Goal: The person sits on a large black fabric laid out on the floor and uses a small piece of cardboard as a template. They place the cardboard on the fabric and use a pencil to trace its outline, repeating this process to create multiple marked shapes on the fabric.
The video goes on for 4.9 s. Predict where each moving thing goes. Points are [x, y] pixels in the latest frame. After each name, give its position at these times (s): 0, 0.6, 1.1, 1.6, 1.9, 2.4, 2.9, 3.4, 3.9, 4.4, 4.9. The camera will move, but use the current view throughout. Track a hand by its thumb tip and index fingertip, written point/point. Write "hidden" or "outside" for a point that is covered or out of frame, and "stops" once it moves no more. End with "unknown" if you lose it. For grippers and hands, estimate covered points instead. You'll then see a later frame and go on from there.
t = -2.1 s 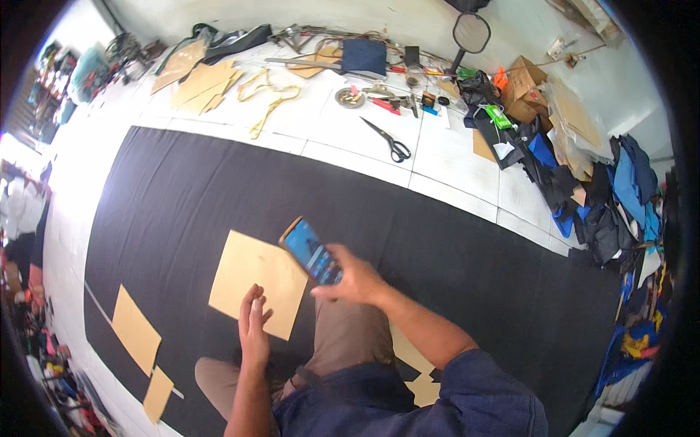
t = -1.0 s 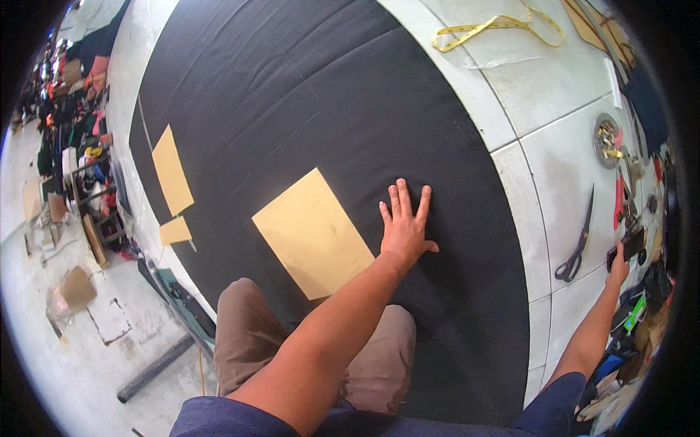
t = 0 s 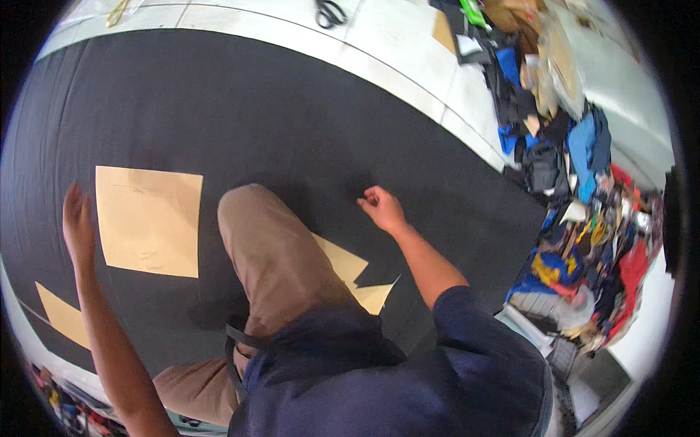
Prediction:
large square cardboard template: [149, 222] [149, 222] [149, 222] [157, 199] [154, 211] [163, 203] stops
narrow rectangular cardboard template: [341, 260] [324, 239] [372, 238] [213, 153] [91, 151] [151, 153] [155, 146] stops
left hand: [84, 195]/[75, 183] [128, 343]/[111, 332] [172, 306]/[154, 289] [181, 270]/[166, 250] [190, 314]/[171, 288] [193, 367]/[168, 346] [207, 352]/[186, 338] [220, 347]/[195, 332] [222, 346]/[196, 331] [224, 344]/[197, 330] [210, 316]/[200, 306]
right hand: [359, 202]/[367, 194] [336, 252]/[352, 238] [379, 219]/[385, 214] [318, 129]/[323, 104] [163, 134]/[151, 118] [182, 146]/[172, 114] [214, 139]/[205, 116] [201, 144]/[197, 109] [205, 146]/[200, 112] stops

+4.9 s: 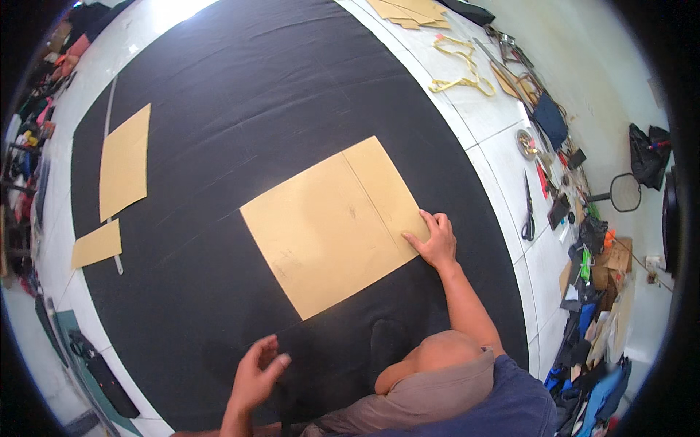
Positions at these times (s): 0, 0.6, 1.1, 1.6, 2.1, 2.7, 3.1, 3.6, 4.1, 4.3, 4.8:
large square cardboard template: [317, 233] [327, 229] [330, 223] [332, 223] [334, 222] [323, 225] [321, 235] [139, 185] [66, 273] [75, 289] [81, 281]
narrow rectangular cardboard template: [388, 197] [393, 192] [397, 185] [396, 187] [398, 188] [395, 190] [393, 192] [391, 191] [393, 190] [399, 188] [400, 188]
left hand: [284, 357]/[272, 339] [303, 286]/[278, 276] [315, 277]/[286, 271] [315, 272]/[295, 267] [314, 275]/[289, 270] [283, 282]/[276, 269] [290, 285]/[280, 268] [110, 253]/[101, 232] [79, 320]/[73, 312] [90, 327]/[81, 323] [94, 320]/[86, 317]
right hand: [406, 235]/[422, 213] [409, 228]/[425, 205] [411, 222]/[432, 205] [411, 225]/[430, 208] [412, 226]/[431, 209] [414, 226]/[430, 211] [412, 227]/[427, 212] [412, 224]/[426, 210] [412, 229]/[431, 211] [419, 234]/[439, 217] [421, 237]/[438, 219]

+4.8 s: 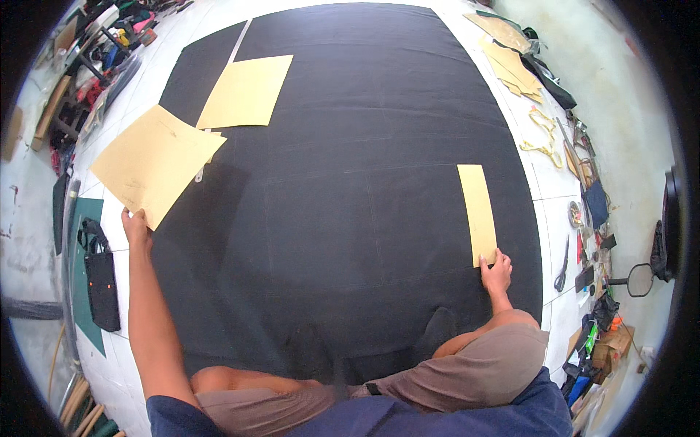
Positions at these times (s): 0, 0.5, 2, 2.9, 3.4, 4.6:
large square cardboard template: [154, 163] [150, 146] [224, 108] stops
narrow rectangular cardboard template: [479, 214] [478, 214] [484, 214] [477, 215] [484, 208] [479, 193]
left hand: [141, 207]/[130, 201] [143, 189]/[131, 186] [203, 273]/[203, 266] [401, 317]/[418, 298] [322, 264]/[324, 232] [227, 189]/[219, 182]
right hand: [483, 259]/[499, 250] [480, 259]/[498, 249] [484, 259]/[503, 251] [477, 260]/[496, 252] [480, 253]/[500, 246] [486, 239]/[502, 237]

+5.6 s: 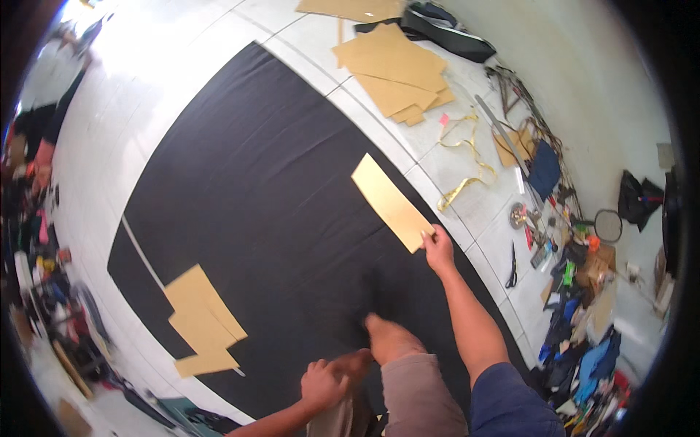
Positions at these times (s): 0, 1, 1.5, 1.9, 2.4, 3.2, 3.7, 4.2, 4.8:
narrow rectangular cardboard template: [392, 202] [300, 92] [214, 30] [220, 28] [230, 24] [168, 40] [234, 77] [282, 96] [283, 96]
pencil: hidden [308, 172] [301, 179] [294, 187] [282, 200] hidden hidden hidden hidden
left hand: [347, 378]/[337, 369] [132, 203]/[138, 189] [158, 31]/[177, 34] [195, 39]/[219, 30] [205, 33]/[234, 29] [162, 26]/[178, 35] [204, 35]/[214, 26] [226, 65]/[230, 62] [246, 67]/[249, 64]
right hand: [423, 233]/[426, 229] [324, 132]/[324, 140] [176, 97]/[189, 89] [228, 135]/[235, 98] [276, 183]/[299, 184] [235, 32]/[254, 47] [270, 99]/[272, 103] [310, 116]/[312, 122] [305, 121]/[306, 126]

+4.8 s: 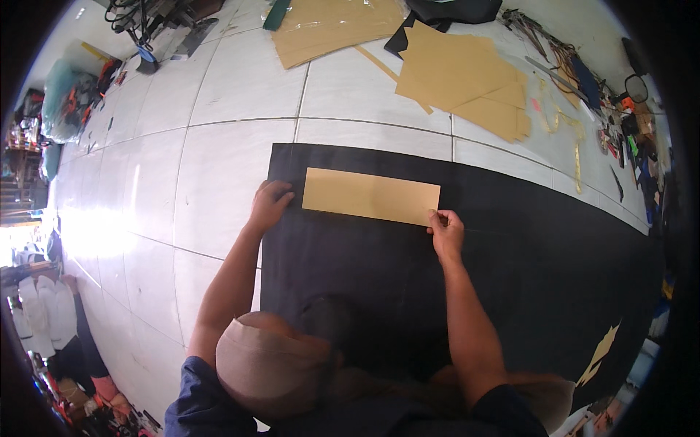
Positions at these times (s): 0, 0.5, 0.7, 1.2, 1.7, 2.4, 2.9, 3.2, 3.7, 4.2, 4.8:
narrow rectangular cardboard template: [372, 197] [356, 194] stops
left hand: [290, 195]/[287, 187] [291, 194]/[284, 185] [284, 197]/[278, 186] [286, 195]/[278, 184] [285, 195]/[278, 186] [291, 192]/[283, 184] [291, 193]/[282, 186] [289, 194]/[280, 186] [284, 194]/[276, 186] [283, 193]/[276, 185] [285, 189]/[294, 171]
right hand: [432, 210]/[434, 214] [415, 212]/[419, 213] [408, 210]/[414, 210] [411, 210]/[426, 205] [410, 211]/[427, 205] [417, 211]/[434, 206] [417, 212]/[433, 206] [415, 212]/[432, 207] [410, 212]/[426, 206] [410, 213]/[427, 208] [413, 212]/[422, 188]

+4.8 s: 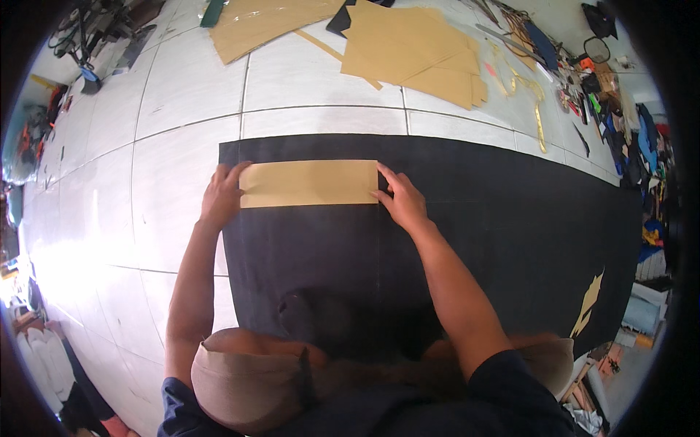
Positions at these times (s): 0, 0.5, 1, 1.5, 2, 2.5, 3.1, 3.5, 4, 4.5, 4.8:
pencil: hidden hidden [294, 158] [254, 165] [259, 166] [281, 165] [337, 164] [386, 163] stops
left hand: [240, 190]/[246, 170] [298, 192]/[272, 176] [305, 205]/[274, 172] [301, 202]/[273, 173] [302, 203]/[274, 173] [304, 206]/[276, 173] [300, 206]/[296, 171] [299, 204]/[303, 172] [308, 194]/[336, 170] [353, 210]/[362, 176] [355, 206]/[364, 177]
right hand: [374, 193]/[380, 167] [381, 196]/[381, 174] [303, 142]/[298, 149] [250, 162]/[248, 160] [258, 166]/[257, 164] [282, 165]/[283, 162] [332, 163]/[332, 162] [377, 162]/[376, 161] [384, 159]/[382, 161] [386, 161]/[384, 161] [385, 164]/[384, 161]

